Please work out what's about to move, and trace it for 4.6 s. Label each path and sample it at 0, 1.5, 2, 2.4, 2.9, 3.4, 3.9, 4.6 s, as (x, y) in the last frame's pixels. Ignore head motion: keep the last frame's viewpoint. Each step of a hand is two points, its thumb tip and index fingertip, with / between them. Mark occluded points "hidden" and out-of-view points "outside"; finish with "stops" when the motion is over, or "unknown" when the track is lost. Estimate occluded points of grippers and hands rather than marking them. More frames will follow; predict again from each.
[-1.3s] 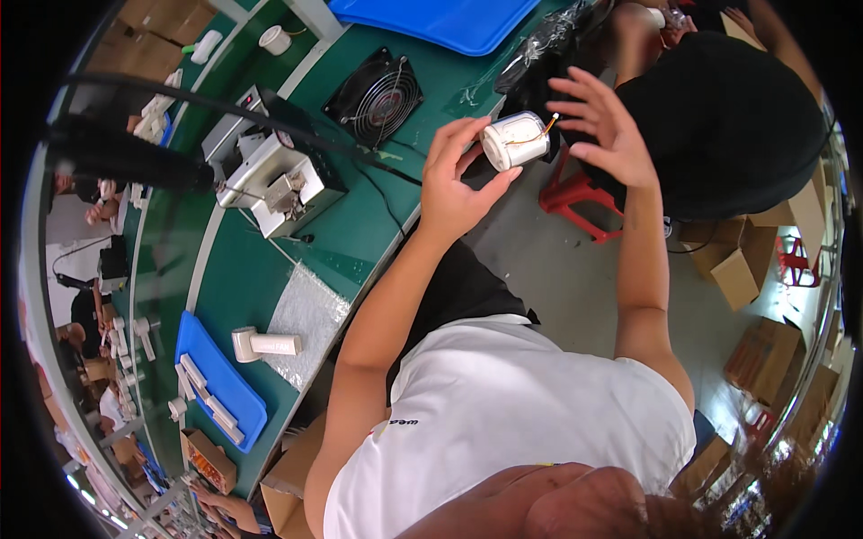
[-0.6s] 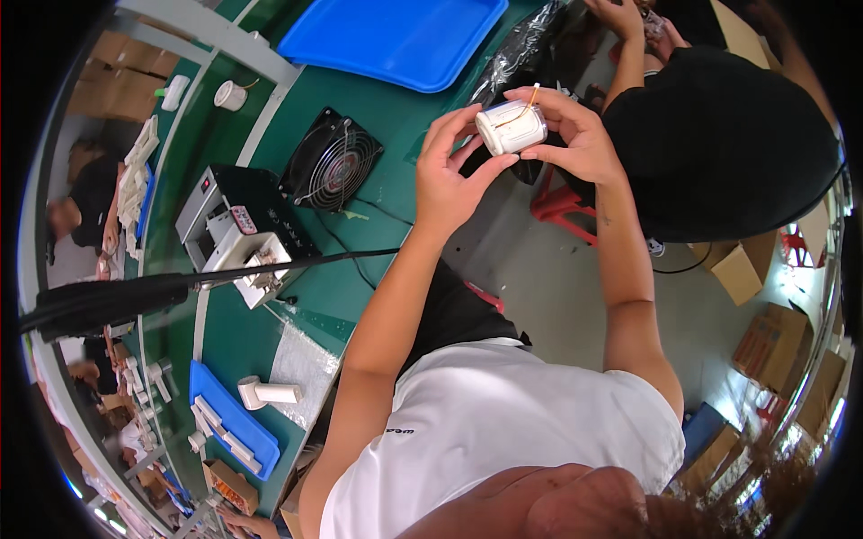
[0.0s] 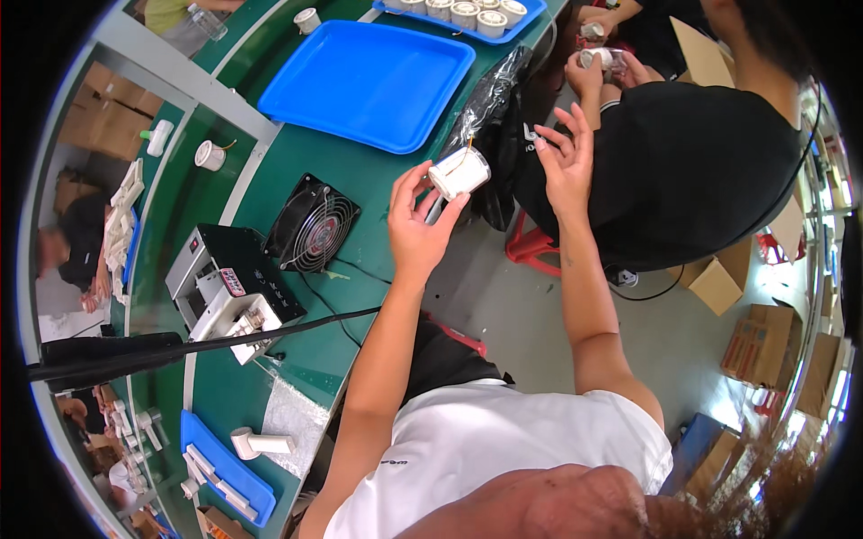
right hand: (535, 142)/(571, 105) (629, 102)/(639, 72) (634, 95)/(651, 66) (625, 100)/(639, 75) (505, 174)/(510, 126) (481, 190)/(473, 136) stops

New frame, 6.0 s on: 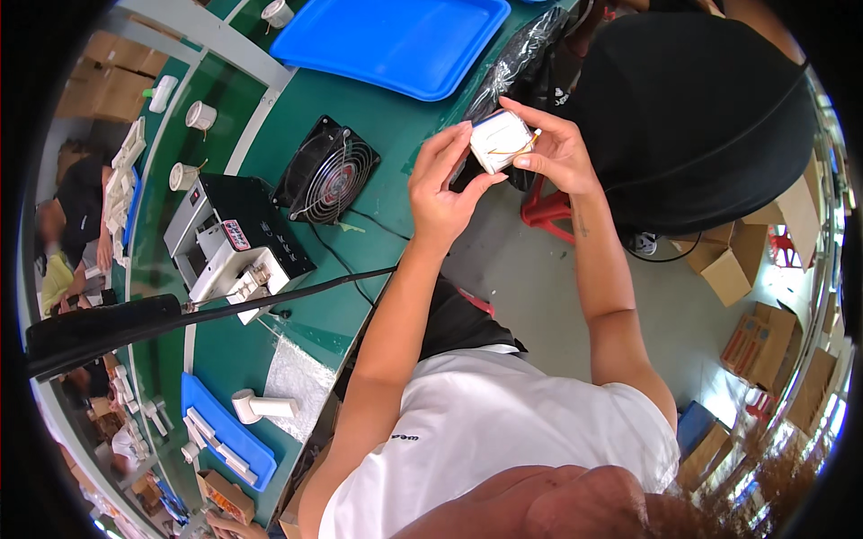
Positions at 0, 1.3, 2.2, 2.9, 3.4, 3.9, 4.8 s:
white cylindrical fan head with wire: (500, 140) (339, 394) (206, 365) (207, 374) stops
white cylindrical fan head with wire: (200, 116) (200, 116) (200, 116) hidden hidden (197, 135) (218, 317)
left hand: (499, 178)/(472, 126) (344, 411)/(320, 365) outside outside outside (249, 520)/(225, 517) outside
right hand: (516, 161)/(504, 104) (370, 409)/(330, 324) (223, 365)/(191, 347) (227, 350)/(194, 342) (174, 202)/(183, 172) (178, 188)/(181, 155) (227, 333)/(201, 310)

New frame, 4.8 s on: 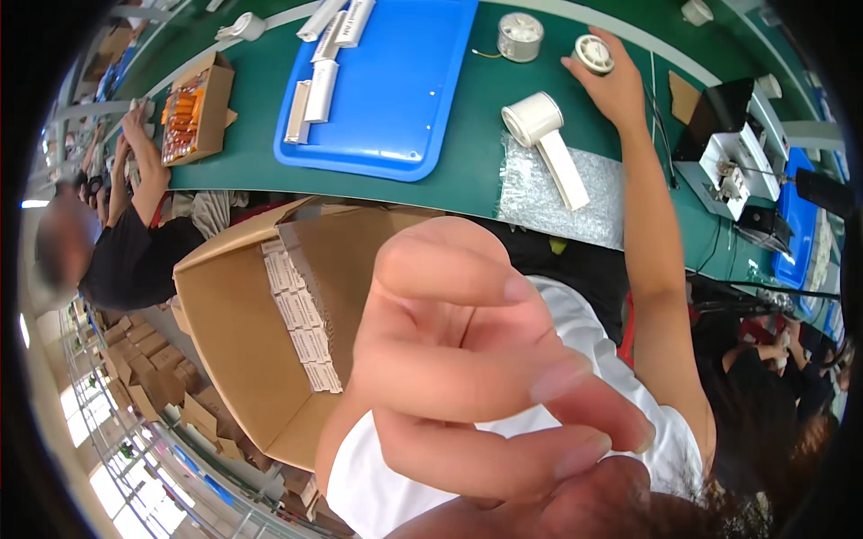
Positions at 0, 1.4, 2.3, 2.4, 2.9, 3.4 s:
white handheld fan with handle: (545, 139) (542, 140) (606, 166) (615, 175) (632, 179) (638, 180)
black electric screwdriver: (825, 195) (825, 195) (825, 195) (825, 195) (801, 174) (815, 199)
left hand: (601, 436)/(591, 474) (373, 88)/(369, 88) (548, 134)/(545, 114) (598, 174)/(606, 147) (632, 201)/(625, 177) (639, 199)/(630, 174)
right hand: (570, 64)/(592, 29) (548, 176)/(565, 125) (631, 192)/(627, 169) (641, 200)/(637, 176) unknown

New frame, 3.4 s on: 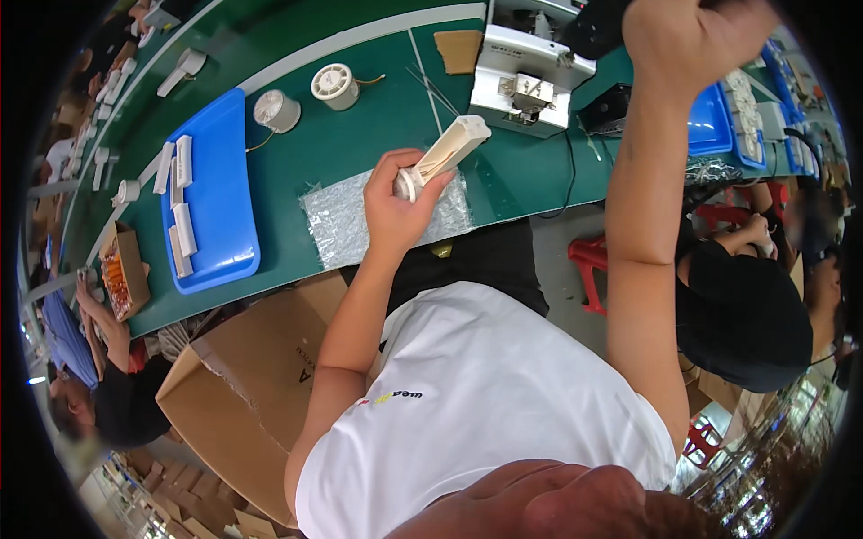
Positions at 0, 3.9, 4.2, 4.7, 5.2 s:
black electric screwdriver: (600, 24) (595, 75) (630, 29) (638, 60) (563, 63)

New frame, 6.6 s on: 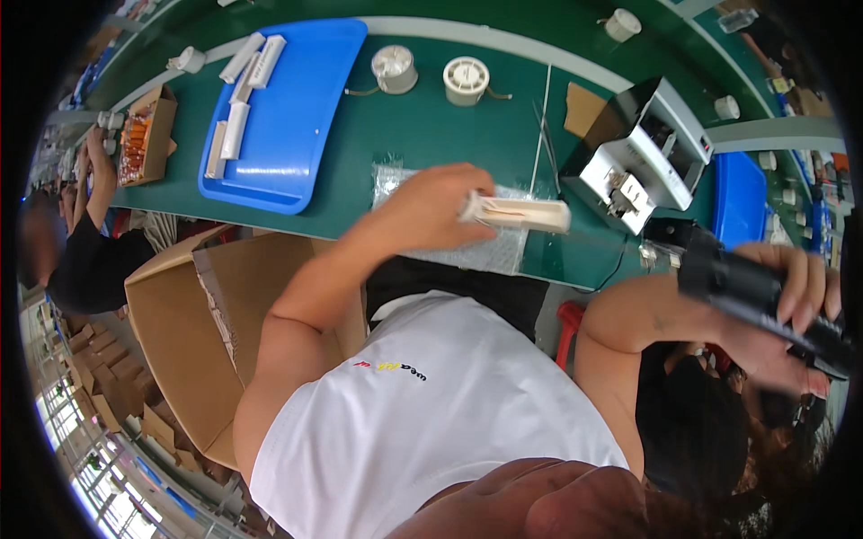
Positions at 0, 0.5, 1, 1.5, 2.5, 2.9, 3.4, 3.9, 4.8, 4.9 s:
white handheld fan with handle: (506, 212) outside outside stops
black electric screwdriver: (762, 299) (762, 253) (770, 267) (739, 212) stops
white cylindrical fan head with wire: (622, 24) (622, 24) (661, 11) hidden (311, 341) (365, 404) (382, 306) (452, 254) (472, 233) (482, 231)
white plastic fan handle shell: (235, 131) (235, 131) (235, 131) (235, 131) (236, 139) (253, 142) (469, 189) (585, 281) (570, 251) (556, 227)
left hand: (486, 231)/(487, 193) outside (615, 27)/(608, 6) (578, 61)/(610, 4) (177, 395)/(210, 399) (200, 453)/(210, 466) (271, 383)/(334, 333) (471, 247)/(471, 228) (485, 235)/(487, 213) (481, 247)/(485, 200)

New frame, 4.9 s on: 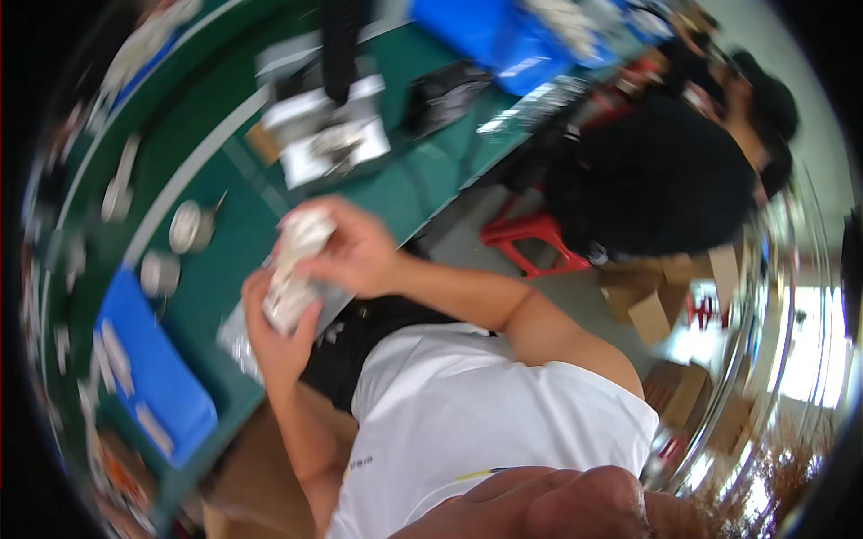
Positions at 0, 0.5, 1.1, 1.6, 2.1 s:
white cylindrical fan head with wire: (286, 303) (293, 287) (300, 287) (304, 283) (297, 297)
white plastic fan handle shell: (302, 245) (287, 275) (234, 342) (239, 328) (247, 324)
left hand: (314, 305)/(278, 277) (318, 285)/(288, 260) (327, 287)/(289, 264) (328, 284)/(292, 257) (321, 287)/(286, 273)
right hand: (301, 275)/(287, 222) (305, 298)/(287, 267) (310, 292)/(275, 265) (314, 286)/(291, 258) (313, 286)/(297, 258)

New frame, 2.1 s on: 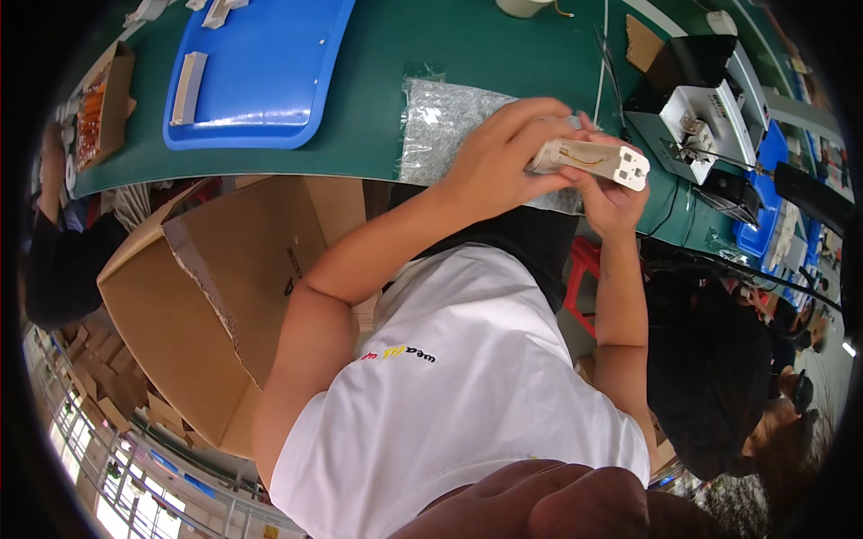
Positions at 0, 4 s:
white cylindrical fan head with wire: (543, 158) (562, 149)
white plastic fan handle shell: (600, 160) (608, 140)
left hand: (570, 179)/(570, 136) (558, 119)/(555, 121)

